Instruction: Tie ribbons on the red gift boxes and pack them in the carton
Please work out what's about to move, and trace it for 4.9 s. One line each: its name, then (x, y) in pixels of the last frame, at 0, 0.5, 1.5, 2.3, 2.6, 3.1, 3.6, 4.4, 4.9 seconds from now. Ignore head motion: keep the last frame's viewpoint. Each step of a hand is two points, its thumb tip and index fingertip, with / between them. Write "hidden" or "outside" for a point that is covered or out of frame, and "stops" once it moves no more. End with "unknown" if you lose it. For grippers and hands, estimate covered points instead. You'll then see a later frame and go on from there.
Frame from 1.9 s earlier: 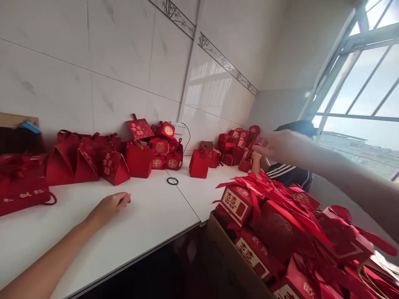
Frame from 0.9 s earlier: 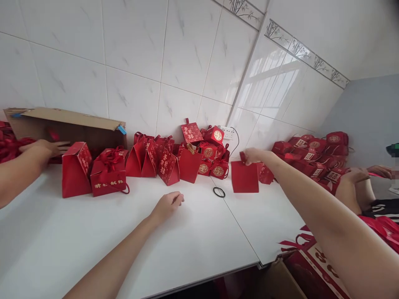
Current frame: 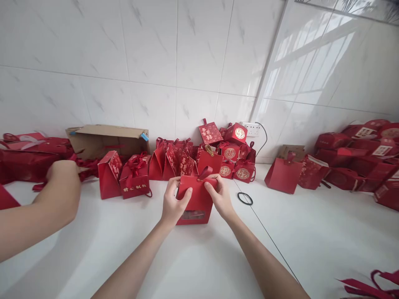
red gift box with clear window: (195, 201) (190, 217) stops
left hand: (191, 188)/(187, 186) (191, 188)/(184, 188) (188, 191)/(195, 185) stops
right hand: (207, 181)/(206, 182) (196, 195)/(203, 198) (199, 194)/(196, 191) stops

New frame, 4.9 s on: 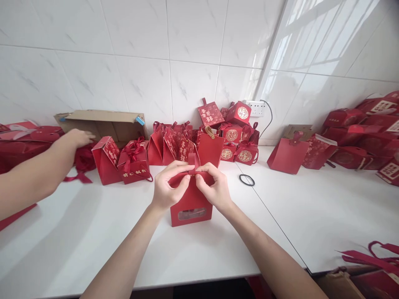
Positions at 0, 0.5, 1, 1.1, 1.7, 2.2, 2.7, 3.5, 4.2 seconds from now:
red gift box with clear window: (191, 201) (191, 200) (191, 200) (191, 200) (191, 200) (191, 200) (199, 183) (207, 175) (209, 175)
left hand: (188, 175)/(195, 169) (187, 174)/(195, 170) (188, 174)/(191, 160) (187, 174)/(186, 155) (187, 174)/(187, 164) (188, 175)/(187, 165) (192, 176)/(188, 159) (193, 171)/(189, 164) (202, 190)/(194, 168)
right hand: (197, 175)/(195, 175) (198, 175)/(195, 176) (197, 175)/(196, 177) (197, 176)/(196, 177) (198, 175)/(196, 177) (198, 175)/(197, 177) (213, 161)/(213, 161) (216, 161)/(213, 164) (220, 156)/(220, 152)

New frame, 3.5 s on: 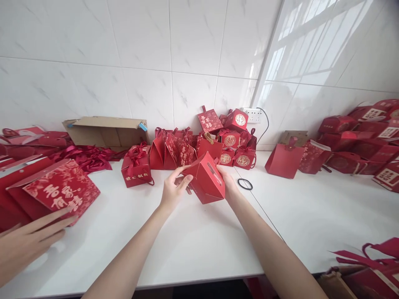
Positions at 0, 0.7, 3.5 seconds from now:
left hand: (193, 174)/(190, 167) (201, 192)/(194, 172) unknown
right hand: (215, 165)/(212, 168) (218, 160)/(219, 157) unknown

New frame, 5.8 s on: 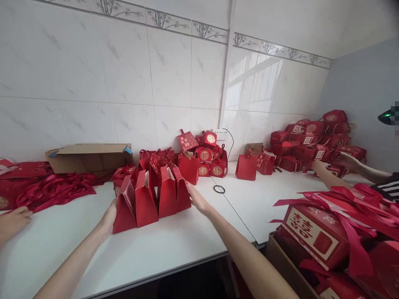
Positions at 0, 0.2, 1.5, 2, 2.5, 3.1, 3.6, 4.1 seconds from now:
stack of open red gift boxes: (153, 198) (169, 200) (288, 188) stops
red floral gift box with gold characters: hidden hidden (172, 174) (172, 174) (172, 174) (195, 195) (197, 198) (187, 194)
left hand: (124, 187)/(128, 198) (144, 192)/(151, 195) (233, 204)/(237, 206) (196, 213)/(201, 218) (198, 218)/(203, 220) (166, 185)/(165, 183) (191, 194)/(189, 192) (181, 187)/(179, 185)
right hand: (190, 182)/(184, 180) (186, 208)/(193, 191) (245, 216)/(247, 210) unknown

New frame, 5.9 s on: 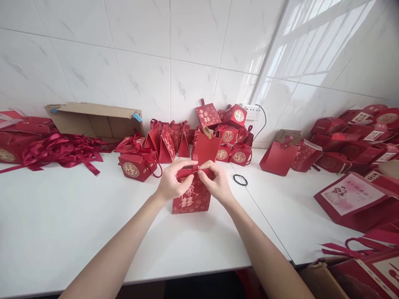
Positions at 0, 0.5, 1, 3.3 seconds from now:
red floral gift box with gold characters: (191, 193) (191, 193) (191, 193) (218, 172)
left hand: (191, 174)/(198, 164) (191, 172)/(197, 165) (192, 170)/(197, 166) (213, 191)/(204, 166)
right hand: (199, 171)/(199, 174) (199, 170)/(199, 173) (199, 171)/(199, 173) (220, 159)/(219, 166)

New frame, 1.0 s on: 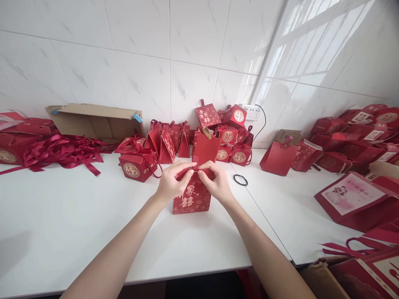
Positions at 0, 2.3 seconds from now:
red floral gift box with gold characters: (191, 193) (218, 172)
left hand: (192, 170)/(197, 166) (213, 191)/(204, 166)
right hand: (199, 171)/(199, 173) (220, 159)/(219, 166)

